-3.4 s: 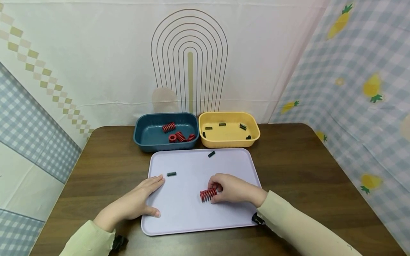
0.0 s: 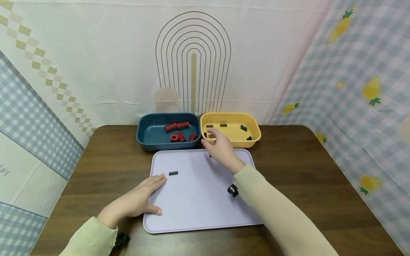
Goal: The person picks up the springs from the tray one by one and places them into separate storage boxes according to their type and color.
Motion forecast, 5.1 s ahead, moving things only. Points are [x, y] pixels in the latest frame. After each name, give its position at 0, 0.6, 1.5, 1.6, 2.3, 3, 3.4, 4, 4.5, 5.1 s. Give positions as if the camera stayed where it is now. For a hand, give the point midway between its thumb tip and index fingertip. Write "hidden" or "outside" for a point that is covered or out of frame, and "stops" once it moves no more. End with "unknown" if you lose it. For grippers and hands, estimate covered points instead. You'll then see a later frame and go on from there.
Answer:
small dark green spring: [174, 173] [174, 173] [174, 173] [174, 173] [173, 172] [180, 175] [198, 164] [227, 143] [241, 135] [241, 136]
right hand: [206, 135] [218, 157] [191, 174] [189, 174] [176, 173] [182, 177] [200, 165] [229, 145] [242, 136] [244, 136]

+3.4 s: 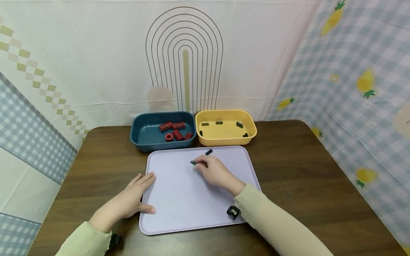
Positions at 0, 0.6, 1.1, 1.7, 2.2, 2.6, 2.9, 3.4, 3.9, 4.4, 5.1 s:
small dark green spring: [194, 163] [223, 141] [236, 132] [237, 133] [223, 137] stops
small dark green spring: [209, 152] [209, 152] [209, 152] [209, 152] [209, 152] [209, 152] [209, 152] [209, 153] [209, 162] [209, 162] [217, 141]
right hand: [196, 164] [224, 143] [238, 133] [240, 133] [233, 135] [218, 144] [211, 153] [208, 156] [211, 163] [211, 165] [219, 145]

